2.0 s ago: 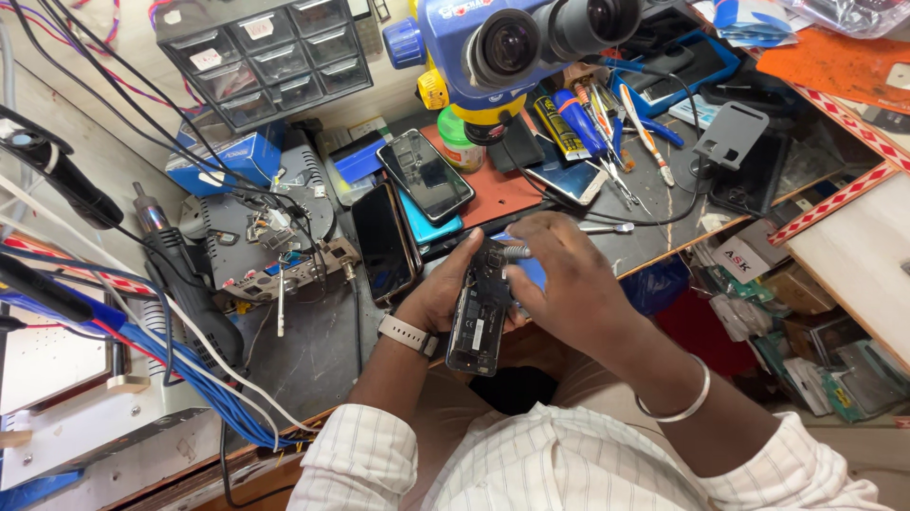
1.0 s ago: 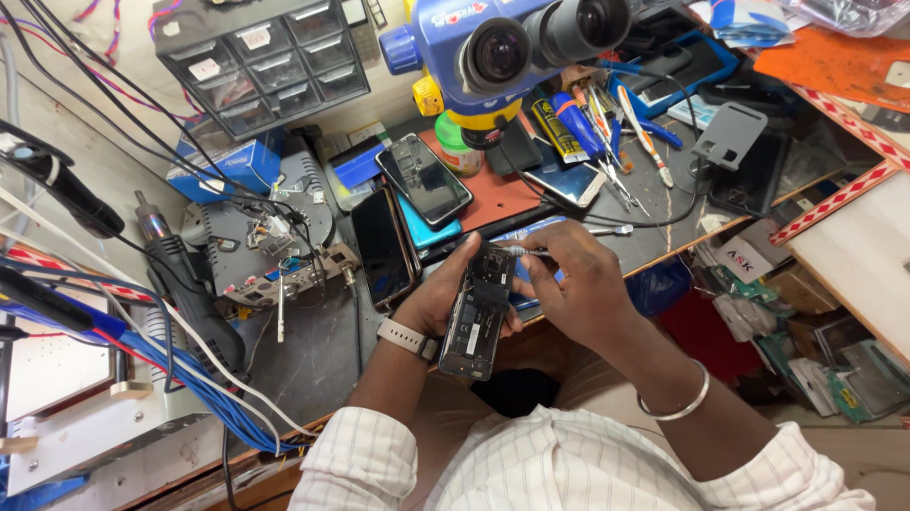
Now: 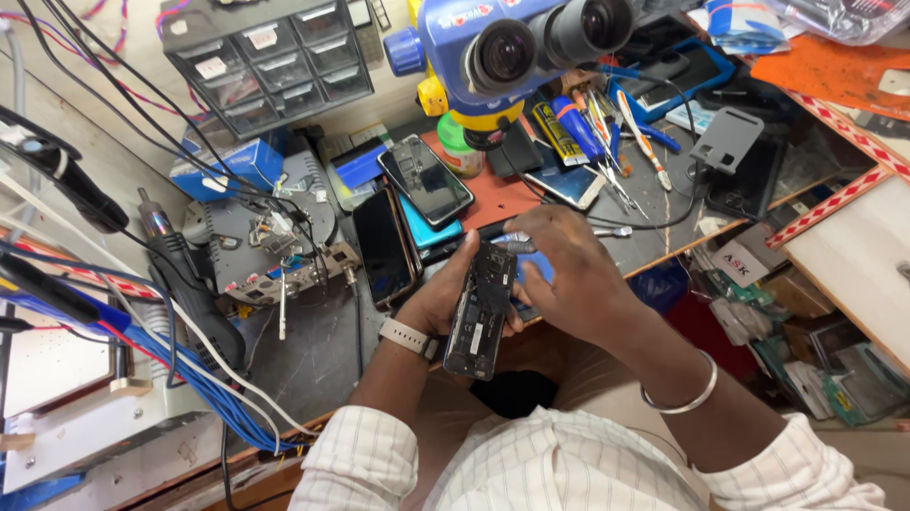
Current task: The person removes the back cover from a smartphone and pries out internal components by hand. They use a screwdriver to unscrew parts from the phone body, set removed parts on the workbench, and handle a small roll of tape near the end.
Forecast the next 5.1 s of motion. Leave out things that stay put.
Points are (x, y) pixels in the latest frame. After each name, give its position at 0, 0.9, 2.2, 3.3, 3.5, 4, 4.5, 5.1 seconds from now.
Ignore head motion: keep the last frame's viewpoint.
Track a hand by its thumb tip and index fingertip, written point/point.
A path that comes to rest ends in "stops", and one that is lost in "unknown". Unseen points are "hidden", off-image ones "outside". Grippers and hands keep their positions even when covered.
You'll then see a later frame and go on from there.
silver precision screwdriver: (518, 240) (561, 278) (520, 278) (562, 285) (545, 274) (505, 273) stops
left hand: (468, 229)/(527, 281) (466, 226)/(529, 268) (470, 233)/(521, 275) (470, 228)/(528, 269) (471, 230)/(523, 268) (473, 233)/(518, 276) (471, 229)/(513, 265) (470, 230)/(514, 265)
right hand: (517, 262)/(516, 229) (560, 283)/(557, 275) (518, 290)/(512, 261) (557, 285)/(552, 273) (543, 282)/(544, 267) (511, 284)/(511, 269) (497, 294)/(491, 269) (498, 291)/(489, 252)

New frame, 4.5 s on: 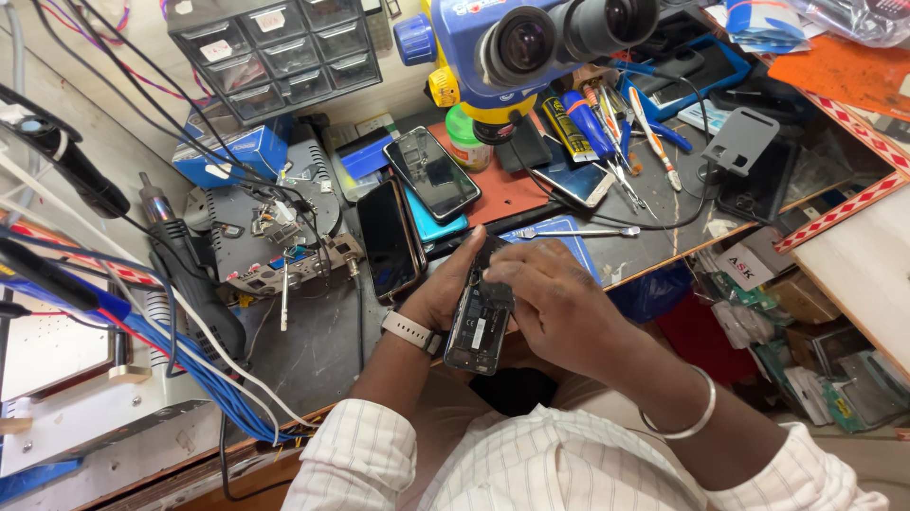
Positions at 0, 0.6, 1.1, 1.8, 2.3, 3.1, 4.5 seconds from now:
silver precision screwdriver: (510, 270) (507, 269) (545, 263) (509, 273) (573, 284) (530, 247) hidden
right hand: (503, 291)/(498, 265) (504, 288)/(496, 249) (557, 278)/(549, 272) (519, 284)/(518, 272) (569, 284)/(567, 274) (530, 253)/(527, 242) (524, 251)/(522, 239)

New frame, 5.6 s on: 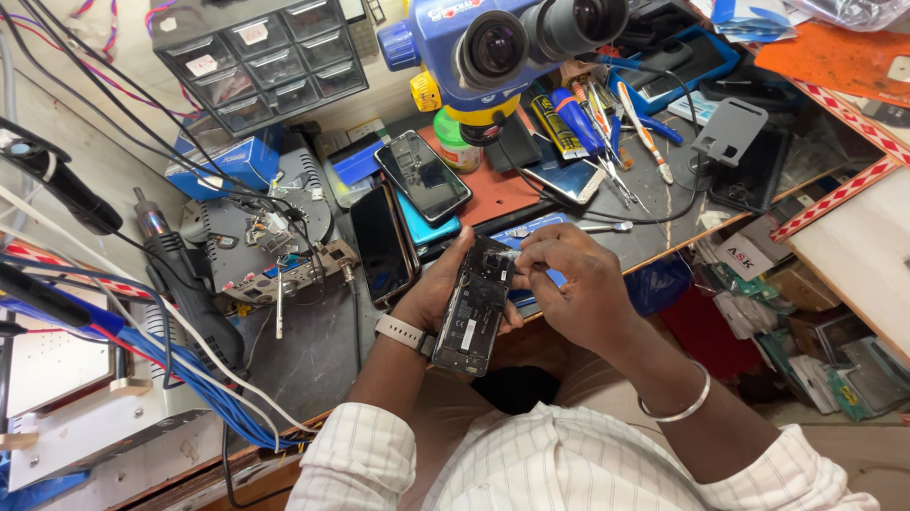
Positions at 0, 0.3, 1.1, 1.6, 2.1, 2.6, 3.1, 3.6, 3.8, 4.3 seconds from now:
opened black smartphone: (475, 307) (474, 306) (476, 307) (475, 307) (473, 304) (473, 307) (475, 306) (472, 306) (468, 299) (506, 335)
silver precision screwdriver: (523, 264) (522, 265) (509, 254) (570, 258) (591, 254) (517, 296) (564, 238) (588, 224) (571, 263) (571, 359)
black motherboard cover plate: (489, 267) (490, 266) (487, 266) (485, 268) (489, 264) (489, 265) (508, 234) (549, 241) stops
left hand: (461, 225)/(524, 268) (459, 223)/(522, 267) (463, 226)/(519, 273) (461, 223)/(520, 244) (461, 221)/(527, 262) (461, 226)/(507, 259) (461, 225)/(524, 260) (456, 224)/(523, 263) (432, 221)/(511, 244) (477, 320)/(492, 297)
right hand: (530, 269)/(524, 258) (529, 268)/(523, 260) (512, 261)/(511, 242) (561, 266)/(558, 254) (583, 251)/(585, 251) (500, 294)/(504, 275) (538, 234)/(544, 225) (566, 220)/(581, 208) (533, 269)/(548, 260) (522, 368)/(523, 358)

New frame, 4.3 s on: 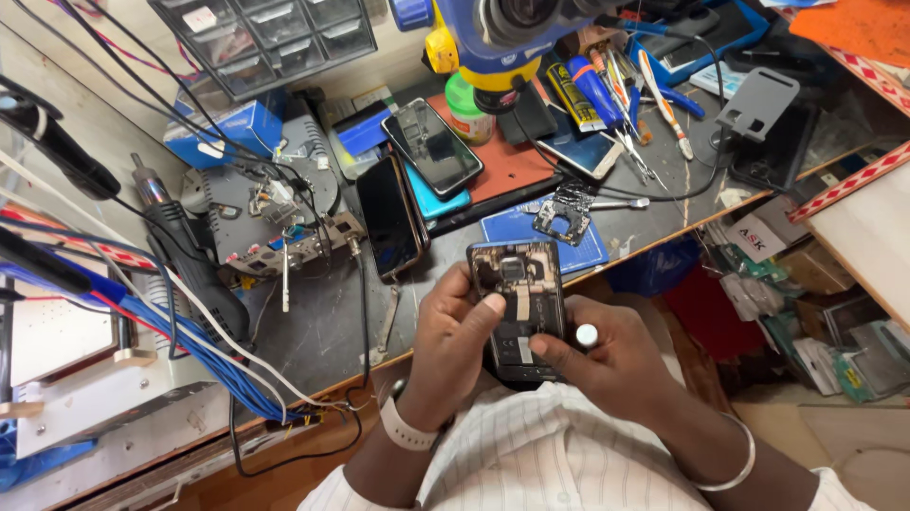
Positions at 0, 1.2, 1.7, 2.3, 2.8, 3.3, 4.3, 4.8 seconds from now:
opened black smartphone: (520, 311) (525, 326) (530, 316) (522, 316) (482, 324) (501, 370) (469, 330) (486, 324)
silver precision screwdriver: (586, 336) (592, 348) (597, 301) (585, 301) (595, 198) (569, 185) (517, 158) (517, 158)
left hand: (492, 294)/(507, 271) (513, 320)/(516, 295) (527, 328)/(517, 293) (523, 314)/(509, 300) (464, 291)/(470, 283) (484, 351)/(483, 320) (253, 439)/(224, 439) (99, 385)/(101, 377)
right hand: (536, 344)/(536, 334) (544, 360)/(543, 346) (552, 306)/(544, 297) (538, 302)/(534, 295) (591, 213)/(590, 177) (506, 174)/(492, 165) (489, 347)/(476, 338) (500, 340)/(483, 334)

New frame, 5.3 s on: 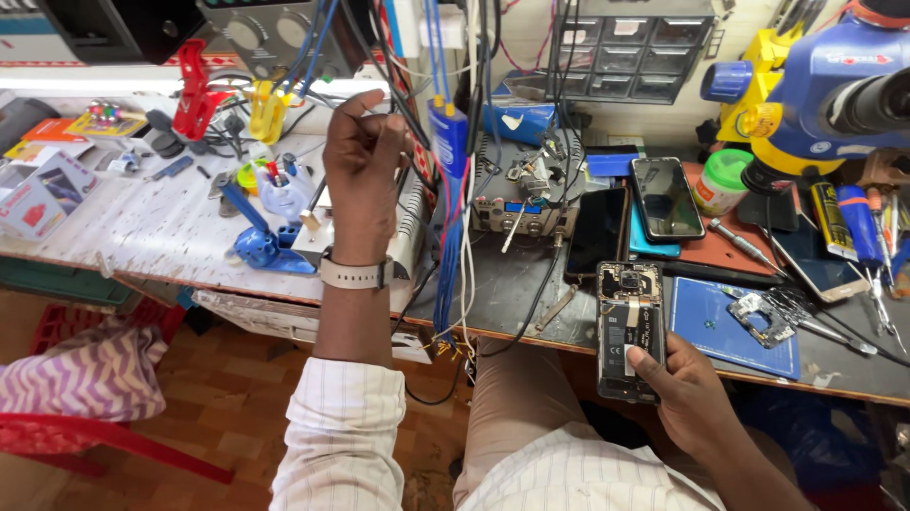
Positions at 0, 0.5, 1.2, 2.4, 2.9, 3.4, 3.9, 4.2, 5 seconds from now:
opened black smartphone: (630, 332) (628, 332) (636, 333) (599, 320) (576, 300) (584, 290) (641, 314) (647, 325) (651, 345)
dark charging cable with yellow plug: (398, 122) (413, 134) (380, 146) (653, 357) (611, 366) (620, 370) (527, 297) (639, 412) (636, 426)
left hand: (400, 123)/(394, 99) (417, 142)/(405, 122) (385, 160)/(373, 143) (581, 331)/(617, 342) (567, 305)/(583, 312) (593, 320)/(601, 323) (658, 363)/(628, 312) (637, 356)/(609, 306) (620, 336)/(630, 325)
right hand: (637, 351)/(622, 341) (632, 348)/(618, 341) (641, 348)/(625, 339) (672, 350)/(659, 340) (626, 381)/(620, 366) (630, 375)/(626, 369) (644, 355)/(632, 319) (724, 334)/(624, 330) (698, 338)/(642, 327)

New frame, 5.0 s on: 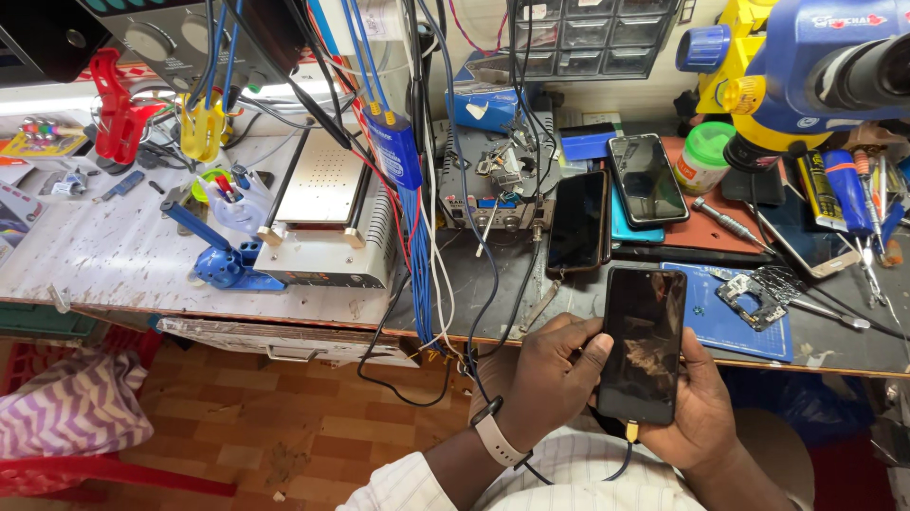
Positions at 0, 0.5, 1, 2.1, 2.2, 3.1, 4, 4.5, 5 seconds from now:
opened black smartphone: (641, 345) (657, 307) (667, 289) (666, 292) (665, 293) (592, 298) (648, 324) (655, 305) (642, 310)
dark charging cable with yellow plug: (631, 433) (649, 392) (659, 367) (661, 373) (660, 376) (629, 378) (588, 439) (589, 430) (580, 341)
left hand: (608, 341)/(618, 327) (631, 316)/(642, 278) (638, 319)/(642, 275) (643, 322)/(640, 303) (641, 322)/(640, 304) (573, 296)/(597, 269) (652, 309)/(648, 294) (660, 355)/(639, 293) (373, 235)/(375, 243)
right hand: (690, 332)/(631, 325) (704, 299)/(648, 293) (714, 280)/(649, 278) (712, 275)/(653, 280) (712, 276)/(654, 284) (611, 384)/(636, 378) (589, 462)/(608, 450) (599, 441)/(610, 426) (593, 351)/(584, 340)

